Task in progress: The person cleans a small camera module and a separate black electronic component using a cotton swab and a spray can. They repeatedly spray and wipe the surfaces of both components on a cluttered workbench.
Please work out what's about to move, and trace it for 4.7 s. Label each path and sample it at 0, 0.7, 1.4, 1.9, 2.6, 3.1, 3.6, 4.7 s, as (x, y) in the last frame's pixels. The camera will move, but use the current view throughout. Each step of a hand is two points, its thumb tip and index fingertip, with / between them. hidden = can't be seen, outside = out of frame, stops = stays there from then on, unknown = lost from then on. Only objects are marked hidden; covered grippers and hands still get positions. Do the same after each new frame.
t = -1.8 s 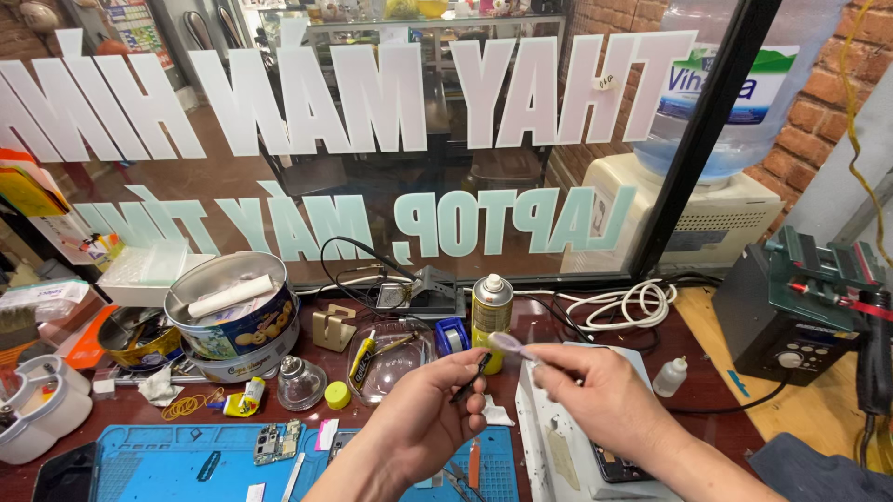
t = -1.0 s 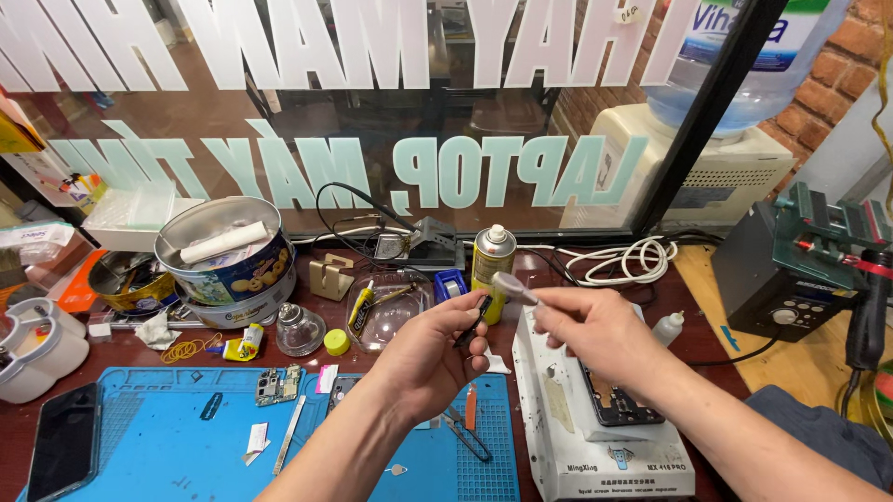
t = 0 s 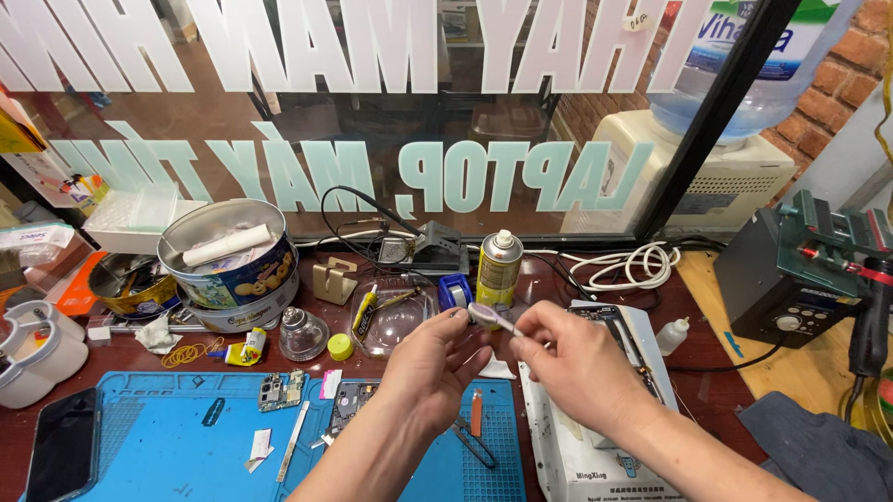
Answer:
small lilac cleaning brush: (502, 322) (543, 302) (556, 260) (516, 242) (510, 243) (510, 242) (511, 242) (496, 338)
small black phone circuit board: (483, 319) (497, 313) (484, 317) (429, 339) (439, 340) (437, 341) (436, 343) (473, 344)
left hand: (462, 318)/(464, 310) (473, 318)/(475, 322) (457, 323)/(462, 329) (404, 345)/(415, 351) (414, 346)/(425, 355) (411, 348)/(421, 357) (410, 352)/(420, 360) (462, 346)/(467, 350)
right hand: (517, 338)/(527, 339) (542, 318)/(551, 319) (561, 275)/(568, 265) (532, 257)/(515, 228) (536, 264)/(512, 231) (536, 261)/(511, 230) (528, 250)/(516, 239) (519, 362)/(508, 304)

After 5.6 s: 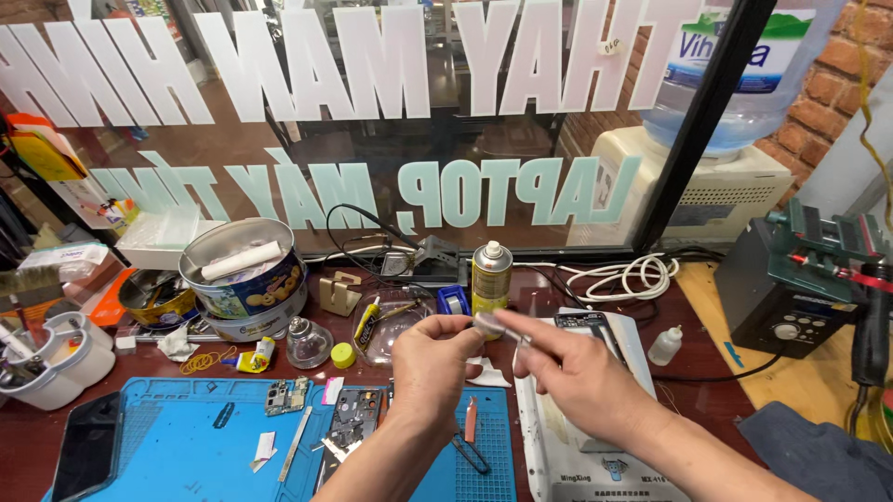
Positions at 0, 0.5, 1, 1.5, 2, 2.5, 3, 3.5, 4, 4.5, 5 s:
small lilac cleaning brush: (508, 330) (547, 308) (513, 326) (491, 342) (515, 318) (493, 330) (495, 326) (520, 312) (542, 283) (504, 249) (500, 252)
small black phone circuit board: (479, 329) (497, 327) (488, 338) (475, 348) (479, 339) (470, 337) (477, 342) (482, 338) (463, 333) (440, 329) (443, 323)
left hand: (484, 330)/(481, 329) (478, 338)/(476, 337) (469, 345)/(473, 350) (469, 346)/(472, 350) (456, 346)/(463, 354) (458, 340)/(462, 345) (468, 344)/(473, 351) (468, 344)/(469, 345) (459, 340)/(461, 338) (433, 331)/(438, 333) (436, 322)/(440, 327)
right hand: (540, 344)/(514, 293) (554, 337)/(539, 297) (526, 347)/(504, 306) (522, 353)/(500, 308) (523, 347)/(510, 310) (512, 349)/(490, 309) (516, 344)/(501, 310) (529, 337)/(517, 305) (549, 300)/(540, 284) (515, 258)/(502, 242) (512, 261)/(501, 244)

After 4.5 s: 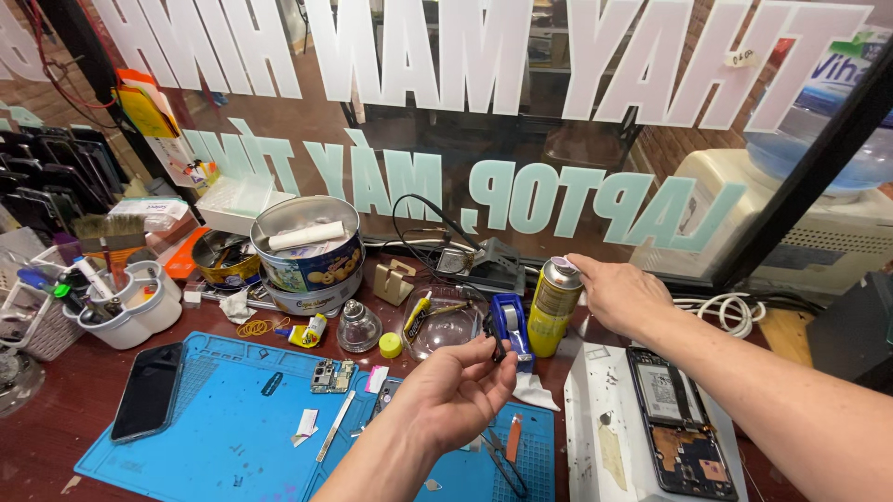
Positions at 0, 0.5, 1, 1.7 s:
small lilac cleaning brush: (569, 265) (565, 268) (564, 267) (547, 285)
small black phone circuit board: (494, 339) (498, 334) (504, 332) (509, 324)
left hand: (488, 341)/(491, 343) (491, 332)/(494, 337) (496, 332)/(501, 340) (497, 316)/(509, 326)
right hand: (581, 277)/(567, 257) (578, 279)/(566, 259) (579, 277)/(566, 256) (564, 310)/(545, 272)

